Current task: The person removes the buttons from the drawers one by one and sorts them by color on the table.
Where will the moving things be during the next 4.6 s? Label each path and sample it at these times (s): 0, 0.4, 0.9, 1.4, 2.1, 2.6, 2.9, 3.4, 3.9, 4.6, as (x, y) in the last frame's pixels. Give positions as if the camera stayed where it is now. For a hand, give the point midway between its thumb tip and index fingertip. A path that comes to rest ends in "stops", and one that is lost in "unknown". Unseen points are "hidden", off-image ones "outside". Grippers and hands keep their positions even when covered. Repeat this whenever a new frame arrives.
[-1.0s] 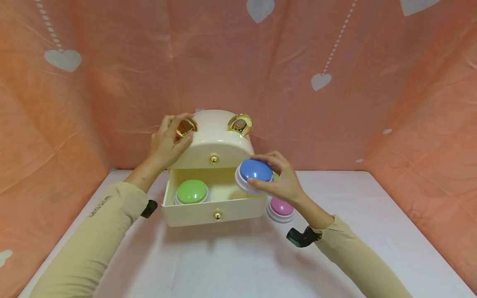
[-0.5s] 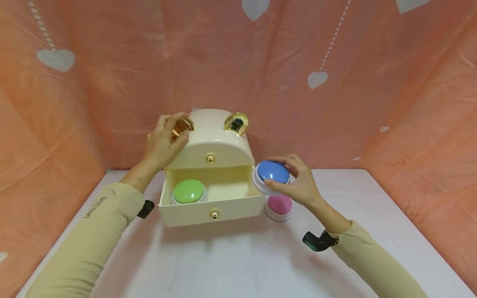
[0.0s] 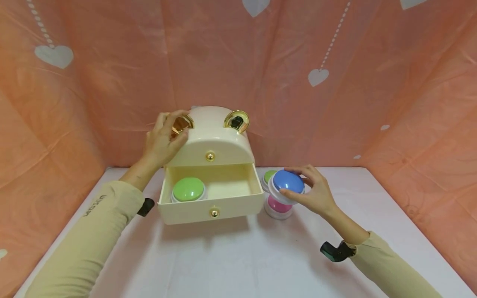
blue button with white base: (287, 185) (291, 201) (290, 220) (286, 230) (284, 233) (282, 234) (282, 234) (282, 234) (282, 234) hidden
right hand: (281, 181) (286, 196) (283, 216) (280, 228) (277, 226) (274, 198) (267, 187) (246, 176) (215, 170) (186, 182)

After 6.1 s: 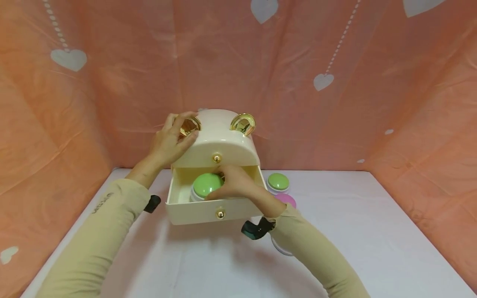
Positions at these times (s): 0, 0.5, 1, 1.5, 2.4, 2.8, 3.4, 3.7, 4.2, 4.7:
green button with white base: (206, 188) (222, 181) (244, 176) (271, 171) (297, 174) (302, 174) (308, 179) (307, 182) stops
right hand: (204, 190) (219, 182) (241, 174) (267, 170) (292, 171) (299, 173) (305, 177) (306, 181) stops

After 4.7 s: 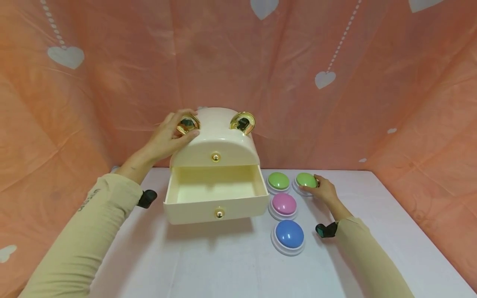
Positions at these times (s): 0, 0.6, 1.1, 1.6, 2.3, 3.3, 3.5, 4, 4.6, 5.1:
cream rectangular drawer with gold knob: (218, 200) (218, 200) (218, 200) (218, 200) (218, 200) (217, 201) (217, 200) (216, 185) (215, 177) (215, 177)
right hand: (306, 181) (305, 174) (286, 175) (271, 184) (240, 204) (215, 219) (215, 217) (211, 198) (211, 182) (212, 181)

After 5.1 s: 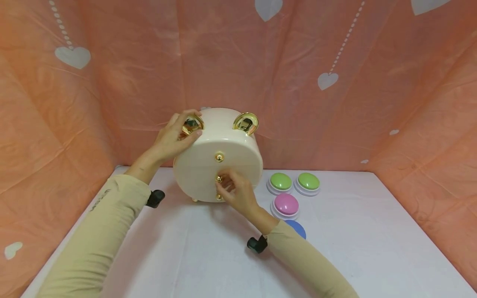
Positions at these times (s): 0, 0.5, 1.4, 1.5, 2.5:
cream curved drawer with gold knob: (217, 195) (217, 195) (218, 194) (218, 195) (217, 212)
right hand: (215, 181) (215, 194) (213, 200) (213, 201) (211, 230)

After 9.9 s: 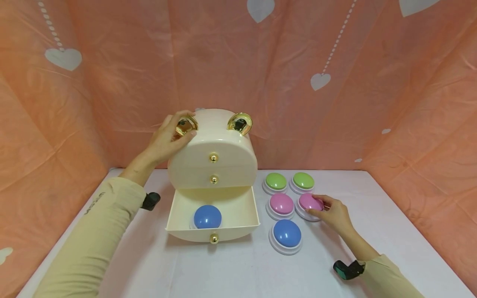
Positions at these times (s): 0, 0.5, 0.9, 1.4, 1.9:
right hand: (308, 204) (299, 196) (276, 193) (245, 194) (220, 197)

